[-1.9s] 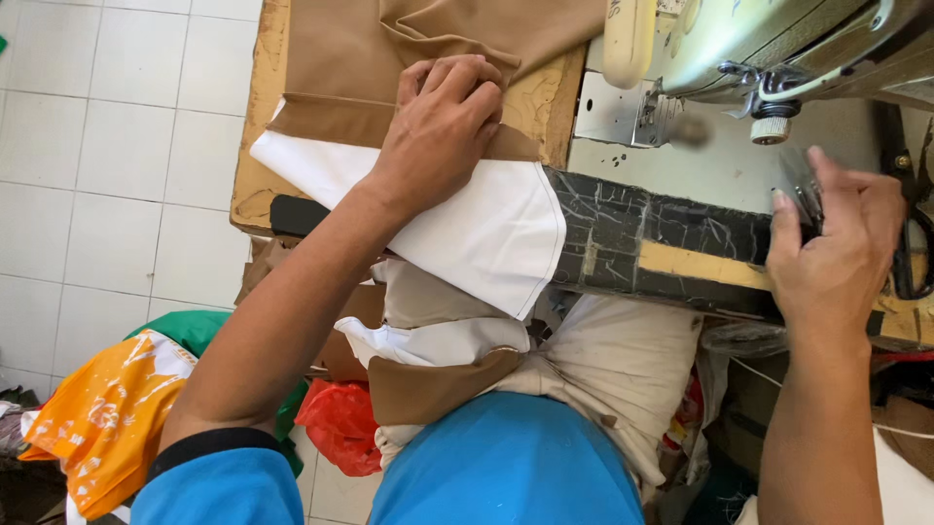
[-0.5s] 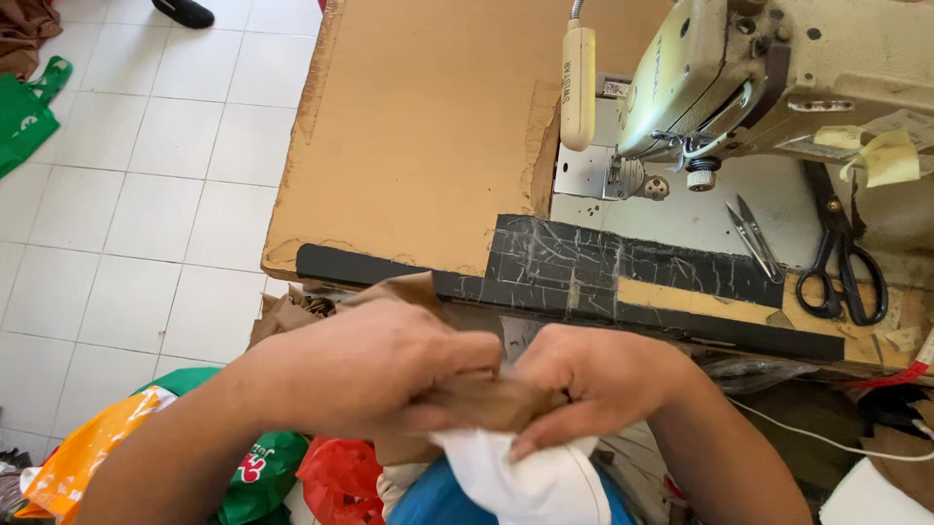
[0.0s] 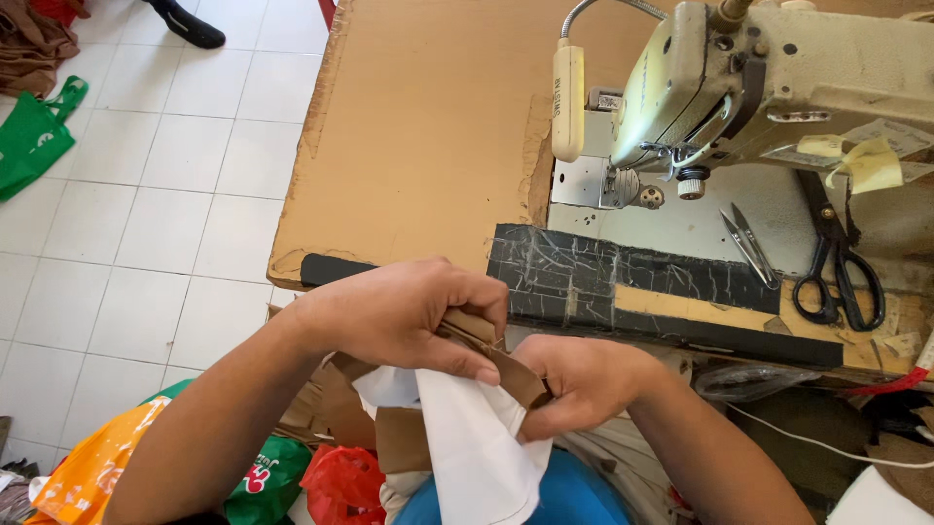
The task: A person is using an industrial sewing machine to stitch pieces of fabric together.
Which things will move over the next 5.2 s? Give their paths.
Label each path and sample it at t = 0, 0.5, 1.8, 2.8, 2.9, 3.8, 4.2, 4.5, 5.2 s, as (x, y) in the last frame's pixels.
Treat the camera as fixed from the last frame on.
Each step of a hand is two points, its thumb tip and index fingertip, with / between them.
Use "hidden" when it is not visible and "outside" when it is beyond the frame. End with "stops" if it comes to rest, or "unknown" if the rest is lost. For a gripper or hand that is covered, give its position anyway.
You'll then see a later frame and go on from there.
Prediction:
brown fabric piece with white pocket lining: (467, 401) (502, 387) (490, 407) (502, 307) (506, 309) (555, 311) (567, 324) (558, 318) (549, 310)
left hand: (492, 383)/(480, 347) (531, 362)/(510, 329) (535, 399)/(511, 359) (561, 245)/(535, 231) (563, 252)/(522, 227) (606, 375)/(599, 358) (594, 398)/(594, 378) (548, 299)/(553, 284) (553, 249)/(575, 245)
right hand: (515, 440)/(503, 435) (540, 483)/(514, 478) (551, 523)/(489, 512) (550, 383)/(519, 317) (552, 382)/(521, 302) (566, 247)/(559, 234) (586, 266)/(574, 252) (590, 259)/(583, 252) (549, 349)/(553, 281)

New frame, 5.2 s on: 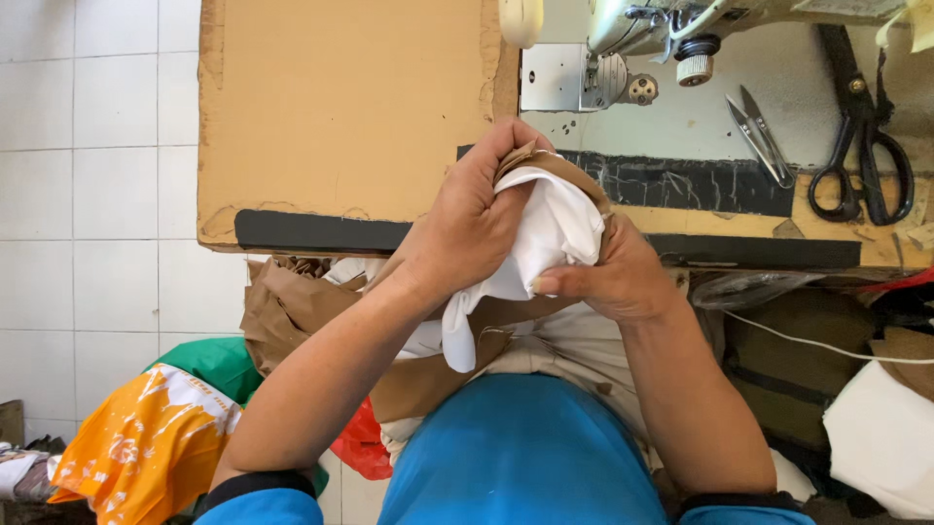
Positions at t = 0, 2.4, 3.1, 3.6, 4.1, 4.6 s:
brown fabric piece with white pocket lining: (525, 241) (573, 280) (618, 290) (541, 275) (266, 212) (389, 177)
left hand: (523, 164)/(550, 156) (635, 478)/(604, 503) (616, 253)/(583, 276) (509, 173)/(520, 189) outside outside/(323, 8)
right hand: (529, 285)/(528, 204) (622, 236)/(598, 185) (602, 235)/(626, 205) (592, 225)/(597, 218) (397, 213)/(410, 218) (476, 200)/(487, 146)

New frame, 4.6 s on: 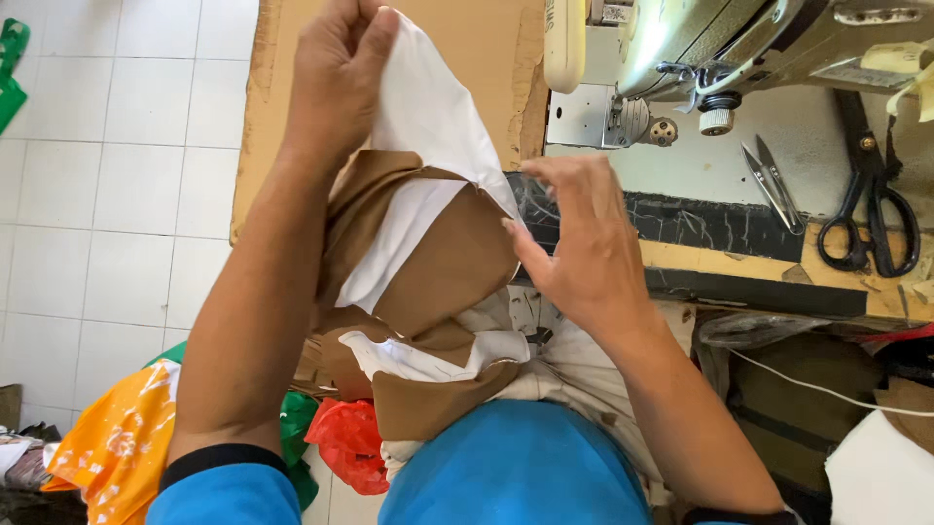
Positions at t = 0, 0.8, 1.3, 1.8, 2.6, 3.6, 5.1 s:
brown fabric piece with white pocket lining: (423, 197) (202, 215) (457, 216) (480, 210) (465, 200) (459, 197) (452, 212)
left hand: (384, 6)/(381, 41) (69, 31)/(68, 56) (530, 70)/(513, 84) (565, 95)/(533, 113) (537, 322)/(549, 281) (532, 226)/(540, 222) (416, 200)/(478, 175)
right hand: (505, 224)/(521, 176) (289, 220)/(252, 231) (545, 293)/(530, 286) (590, 202)/(604, 178) (572, 235)/(589, 188) (621, 173)/(630, 117) (600, 244)/(593, 225)

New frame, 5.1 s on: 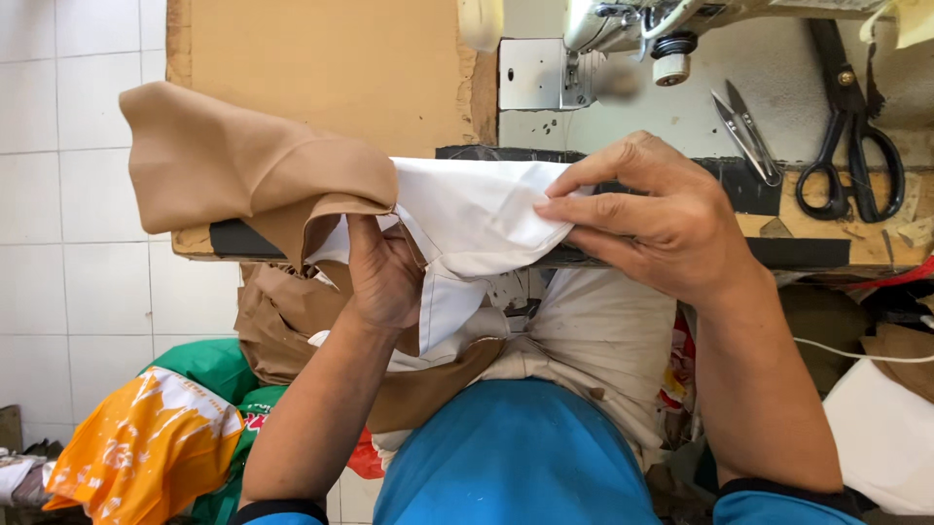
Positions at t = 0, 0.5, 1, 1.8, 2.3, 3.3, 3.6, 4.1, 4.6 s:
brown fabric piece with white pocket lining: (394, 204) (390, 218) (386, 214) (378, 217) (370, 214) (194, 261) (366, 185) (401, 167) (390, 160)
left hand: (356, 193)/(425, 158) (363, 279)/(434, 282) (474, 266)/(477, 229) (461, 287)/(437, 277) (427, 284)/(423, 277) (168, 184)/(157, 183) (496, 130)/(486, 127) (526, 95)/(521, 90) (544, 217)/(530, 162)
right hand: (555, 224)/(543, 206) (559, 197)/(545, 193) (528, 272)/(519, 230) (533, 214)/(530, 201) (539, 219)/(538, 206) (298, 301)/(262, 270) (500, 275)/(489, 228) (552, 169)/(554, 166) (550, 180)/(558, 180)

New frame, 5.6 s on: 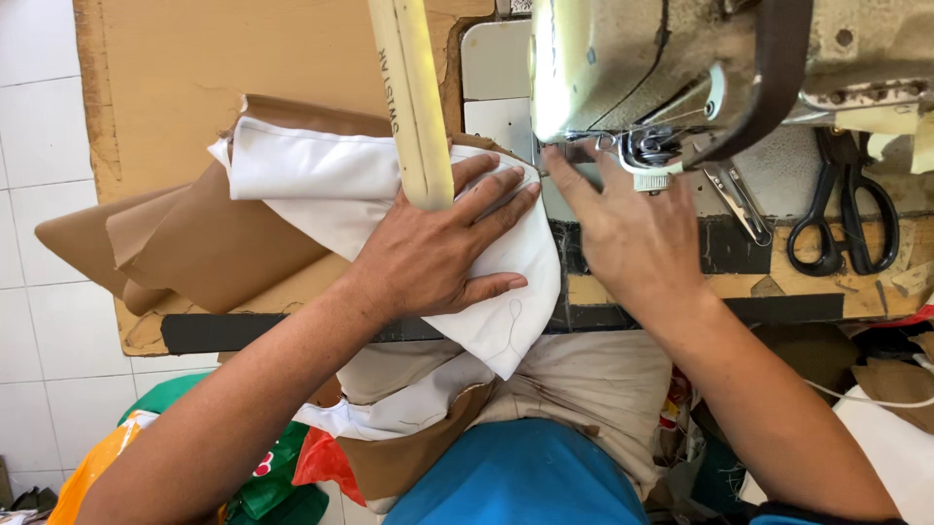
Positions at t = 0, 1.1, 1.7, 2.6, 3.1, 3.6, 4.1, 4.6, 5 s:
brown fabric piece with white pocket lining: (350, 219) (335, 180) (340, 177) (347, 163) (334, 111) (341, 112) (341, 106) (329, 109) (332, 116)
left hand: (527, 281)/(531, 186) (533, 262)/(550, 159) (486, 257)/(517, 199) (520, 326)/(565, 238) (474, 299)/(541, 211) (482, 329)/(532, 234) (492, 305)/(535, 192) (514, 326)/(536, 181) (482, 323)/(523, 199)
right hand: (594, 181)/(555, 140) (571, 188)/(574, 133) (555, 263)/(543, 226) (589, 188)/(550, 168) (590, 195)/(542, 172) (589, 216)/(539, 191) (585, 194)/(534, 167) (577, 187)/(533, 167) (581, 197)/(529, 175)

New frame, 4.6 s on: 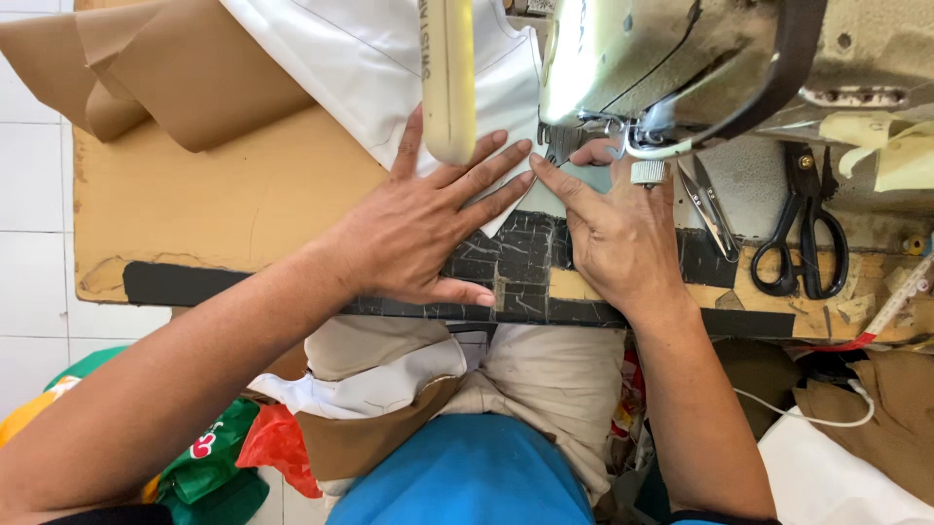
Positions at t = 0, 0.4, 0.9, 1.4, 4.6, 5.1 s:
brown fabric piece with white pocket lining: (343, 73) (345, 81) (329, 96) (326, 104) (153, 170) (156, 200)
metal thread snips: (708, 207) (708, 207) (708, 207) (708, 207) (708, 207) (673, 211)
left hand: (498, 311)/(535, 175) (468, 305)/(521, 190) (498, 310)/(525, 178) (519, 291)/(530, 163) (316, 78)/(297, 89) (343, 131)/(327, 136)
right hand: (571, 187)/(533, 162) (574, 197)/(528, 170) (565, 201)/(527, 178) (577, 200)/(532, 176) (826, 241)/(865, 202) (678, 206)/(666, 180)

